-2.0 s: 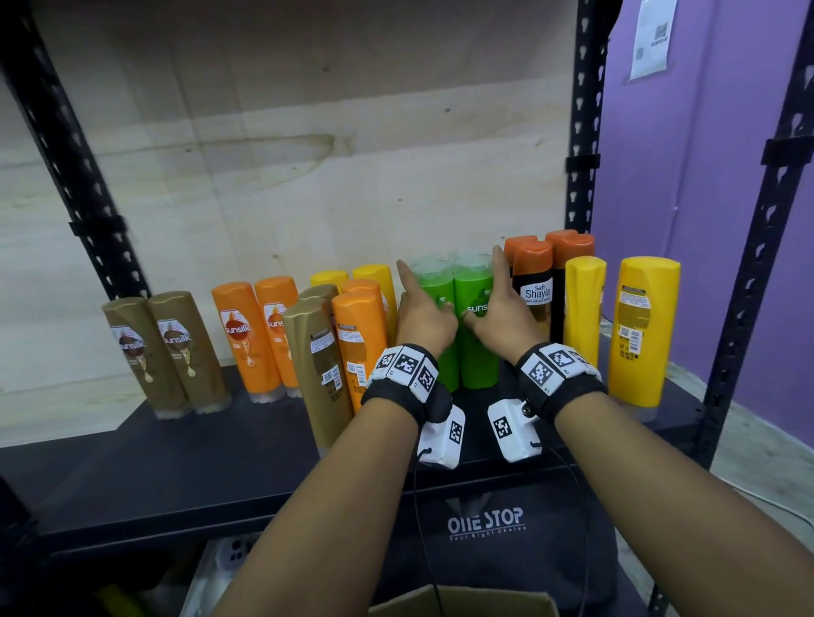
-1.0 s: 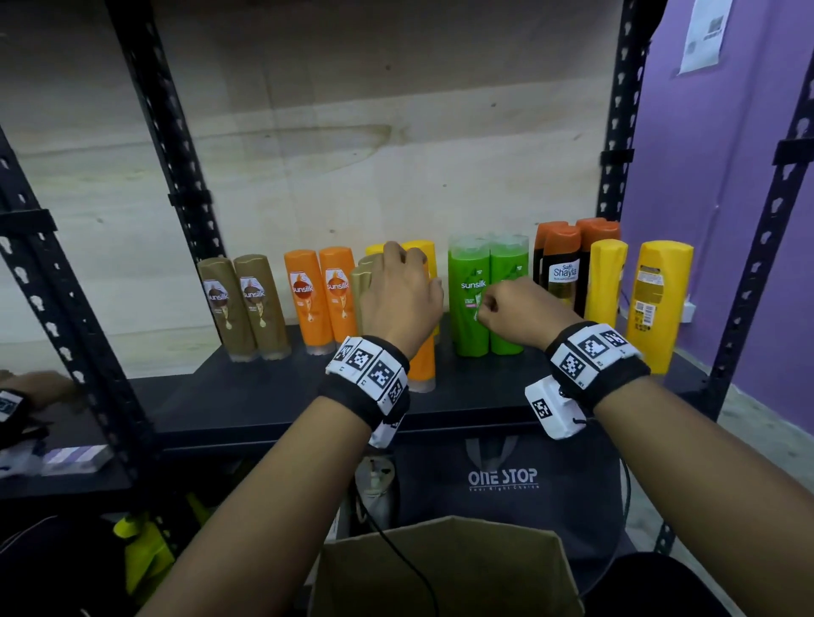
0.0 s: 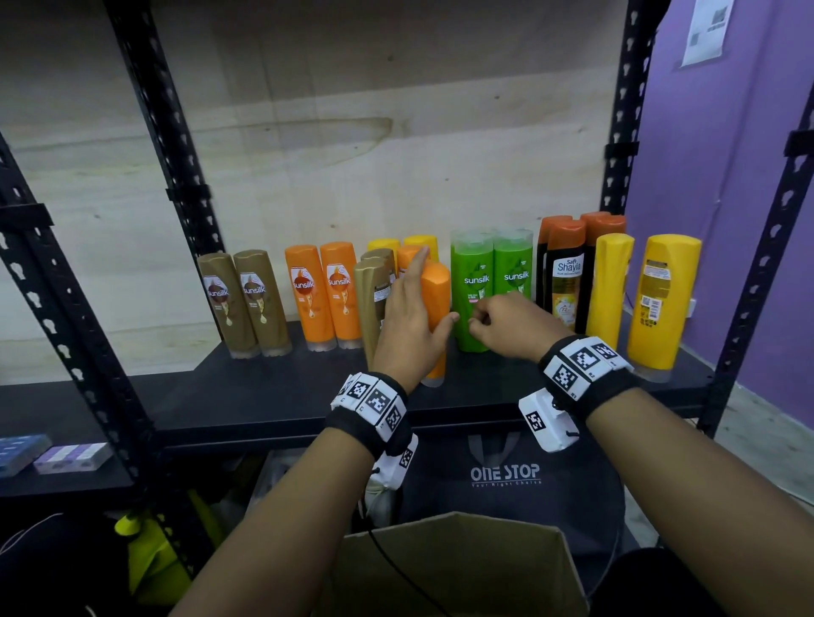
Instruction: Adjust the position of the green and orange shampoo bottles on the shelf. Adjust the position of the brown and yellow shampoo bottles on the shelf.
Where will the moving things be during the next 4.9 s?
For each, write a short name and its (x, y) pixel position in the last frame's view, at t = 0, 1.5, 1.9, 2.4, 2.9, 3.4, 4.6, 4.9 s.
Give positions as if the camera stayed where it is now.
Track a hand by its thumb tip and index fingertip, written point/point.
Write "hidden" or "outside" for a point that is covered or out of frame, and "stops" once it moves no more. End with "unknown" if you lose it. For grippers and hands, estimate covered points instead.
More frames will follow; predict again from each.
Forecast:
orange shampoo bottle: (435, 318) (391, 330) (453, 330) (487, 327) (486, 318) (487, 303) stops
orange shampoo bottle: (411, 256) (442, 306) (511, 308) (542, 318) (540, 315) (525, 301) stops
left hand: (456, 314)/(423, 252) (411, 301)/(366, 246) (479, 303)/(434, 248) (515, 300)/(466, 247) (507, 332)/(470, 298) (502, 342)/(468, 306) (442, 354)/(435, 369) (382, 353)/(370, 368)
right hand: (468, 321)/(477, 332) (440, 290)/(445, 237) (510, 286)/(522, 232) (542, 297)/(562, 238) (537, 315)/(556, 287) (523, 331)/(540, 305) (475, 352)/(478, 357) (433, 356)/(436, 361)

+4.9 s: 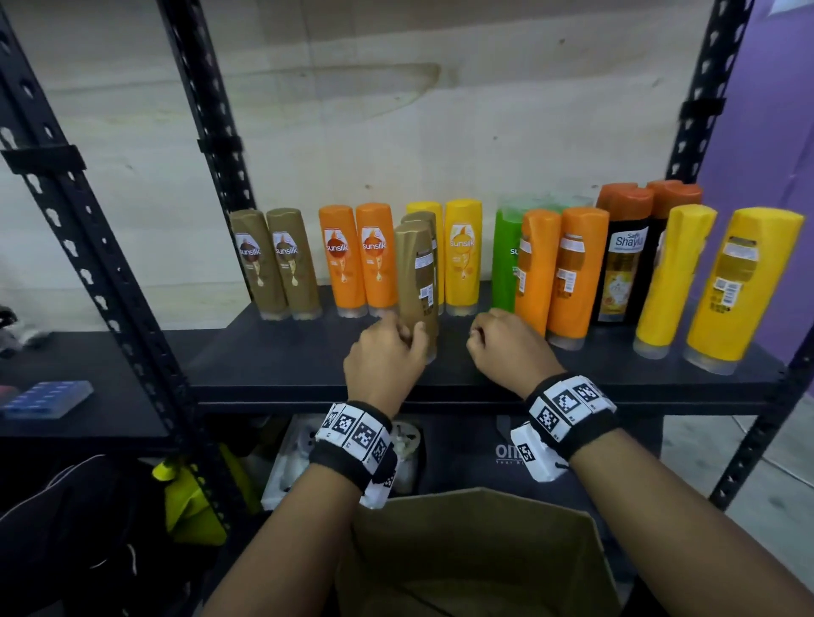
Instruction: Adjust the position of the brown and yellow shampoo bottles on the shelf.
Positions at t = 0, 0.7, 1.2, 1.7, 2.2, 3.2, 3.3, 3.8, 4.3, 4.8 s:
brown shampoo bottle: (416, 289) (378, 291) (364, 286) (375, 291) (450, 300) (542, 292) (541, 292) (550, 289) stops
brown shampoo bottle: (426, 226) (426, 226) (418, 278) (428, 287) (525, 300) (616, 299) (612, 297) (601, 291) (598, 292) (598, 282)
left hand: (421, 324)/(406, 339) (390, 320)/(378, 311) (381, 313)/(364, 305) (390, 314)/(378, 301) (463, 327)/(455, 315) (555, 323)/(525, 299) (555, 324)/(521, 295) (549, 331)/(519, 285) (538, 349)/(524, 354) (637, 321)/(609, 337)
right hand: (473, 330)/(475, 336) (429, 299)/(450, 272) (411, 297)/(442, 264) (426, 295)/(450, 263) (518, 308)/(544, 274) (606, 311)/(630, 280) (608, 317)/(624, 281) (591, 318)/(617, 284) (590, 339)/(609, 296) (693, 348)/(691, 359)

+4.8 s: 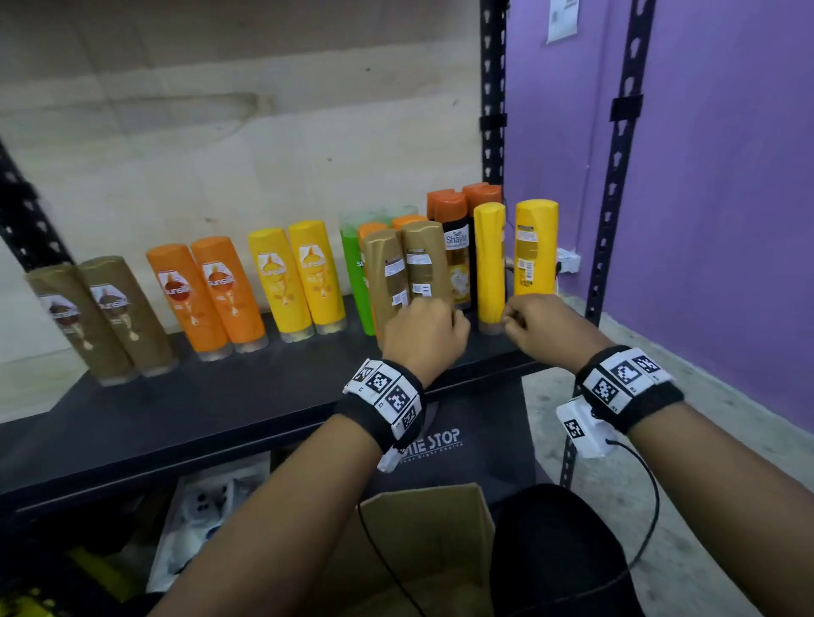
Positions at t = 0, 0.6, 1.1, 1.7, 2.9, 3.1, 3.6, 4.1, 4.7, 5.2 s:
yellow shampoo bottle: (491, 267) (487, 266) (485, 267) (479, 269) (270, 335) (269, 330) (278, 323) stops
yellow shampoo bottle: (535, 257) (535, 257) (534, 265) (534, 271) (335, 318) (326, 319) (323, 313) stops
left hand: (458, 309)/(444, 326) (506, 258)/(465, 218) (506, 253)/(474, 236) (501, 241)/(470, 216) (274, 303)/(238, 282) (273, 300)/(236, 280) (289, 318)/(269, 307) (284, 319)/(269, 310) (247, 321)/(265, 305) (248, 327)/(264, 312)
right hand: (508, 321)/(509, 330) (546, 264)/(568, 235) (527, 255)/(547, 224) (535, 249)/(550, 223) (328, 297)/(346, 266) (318, 301)/(343, 267) (335, 301)/(325, 289) (321, 310)/(324, 304) (297, 327)/(328, 309) (319, 312)/(319, 310)

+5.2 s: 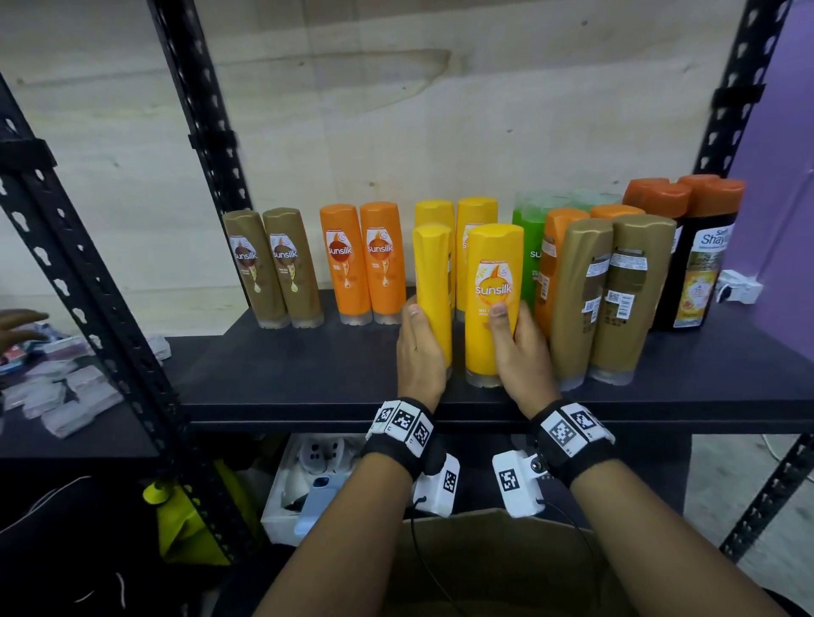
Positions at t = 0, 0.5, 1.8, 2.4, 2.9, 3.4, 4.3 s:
yellow shampoo bottle: (434, 302) (439, 305) (448, 309) (441, 281) (439, 266) stops
yellow shampoo bottle: (492, 304) (492, 305) (493, 308) (484, 284) (479, 271) (476, 268) (483, 267)
left hand: (412, 303)/(427, 289) (448, 309)/(435, 295) (460, 278)/(419, 235) (456, 264)/(424, 229) (450, 256)/(421, 223) (448, 254)/(418, 221) (449, 287)/(423, 256)
right hand: (500, 304)/(488, 299) (501, 303)/(492, 297) (472, 305)/(516, 217) (468, 291)/(508, 208) (469, 276)/(501, 201) (466, 275)/(500, 200) (469, 284)/(514, 213)

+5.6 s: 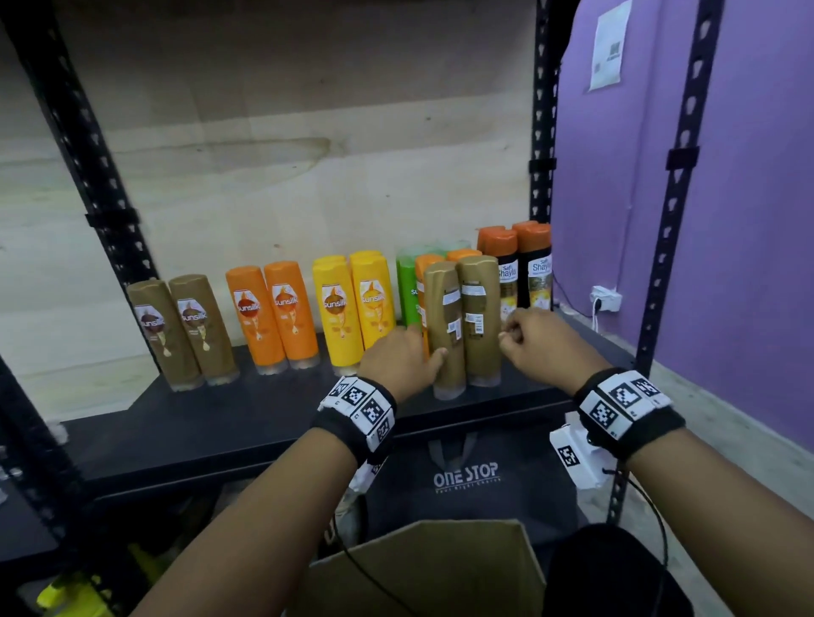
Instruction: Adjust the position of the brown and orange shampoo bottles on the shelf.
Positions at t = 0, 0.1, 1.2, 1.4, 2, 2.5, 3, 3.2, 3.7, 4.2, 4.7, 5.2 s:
orange shampoo bottle: (422, 286) (422, 286) (422, 286) (422, 286) (422, 286) (422, 286) (422, 286) (422, 286) (422, 286) (422, 286) (422, 286) (437, 305)
orange shampoo bottle: (463, 254) (463, 254) (463, 254) (463, 254) (463, 254) (463, 254) (463, 254) (463, 254) (463, 254) (463, 254) (463, 254) (468, 306)
brown shampoo bottle: (445, 329) (445, 329) (421, 336) (396, 341) (354, 344) (342, 331) stops
brown shampoo bottle: (481, 321) (481, 321) (471, 327) (447, 332) (395, 340) (383, 326) (383, 325) (381, 325) (382, 318) stops
left hand: (445, 347)/(418, 341) (454, 342)/(425, 328) (435, 345)/(411, 329) (409, 348)/(385, 335) (366, 355)/(345, 338) (355, 341)/(335, 327) (355, 340)/(333, 324) (355, 342)/(334, 324) (354, 372)/(348, 382) (431, 348)/(417, 362) (453, 344)/(427, 331) (453, 349)/(421, 325)
right hand: (502, 334)/(507, 337) (505, 333)/(512, 314) (468, 345)/(484, 320) (446, 348)/(461, 324) (397, 357)/(411, 329) (386, 343)/(404, 322) (387, 342)/(404, 321) (389, 348)/(404, 322) (417, 364)/(417, 366) (474, 358)/(479, 367) (478, 344)/(493, 318) (468, 348)/(482, 331)

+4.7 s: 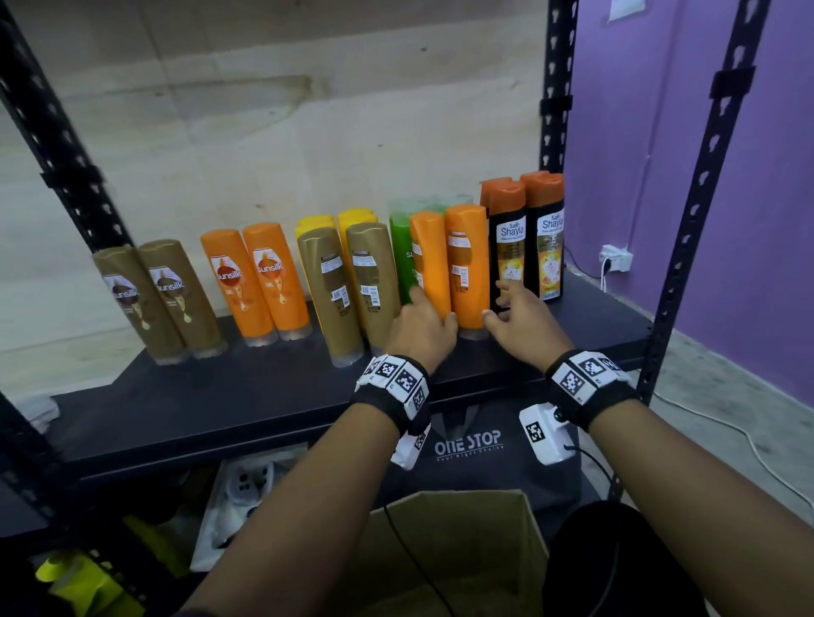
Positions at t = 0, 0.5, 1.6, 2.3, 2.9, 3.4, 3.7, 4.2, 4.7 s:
orange shampoo bottle: (431, 271) (433, 270) (427, 304) (413, 305) (304, 311) (155, 351) (136, 374) (170, 339) (172, 335)
orange shampoo bottle: (469, 271) (469, 269) (493, 286) (493, 291) (436, 283) (325, 309) (285, 331) (267, 323) (261, 321)
left hand: (453, 312)/(424, 298) (453, 317)/(418, 291) (452, 301)/(411, 282) (445, 298)/(429, 282) (368, 291)/(351, 274) (256, 319)/(232, 298) (228, 338)/(209, 321) (236, 315)/(212, 300) (232, 315)/(208, 301)
right hand: (481, 311)/(497, 282) (469, 315)/(485, 296) (482, 303)/(508, 266) (473, 281)/(484, 263) (414, 272)/(428, 252) (304, 301)/(321, 280) (264, 323)/(286, 297) (245, 323)/(272, 294) (281, 305)/(270, 298)

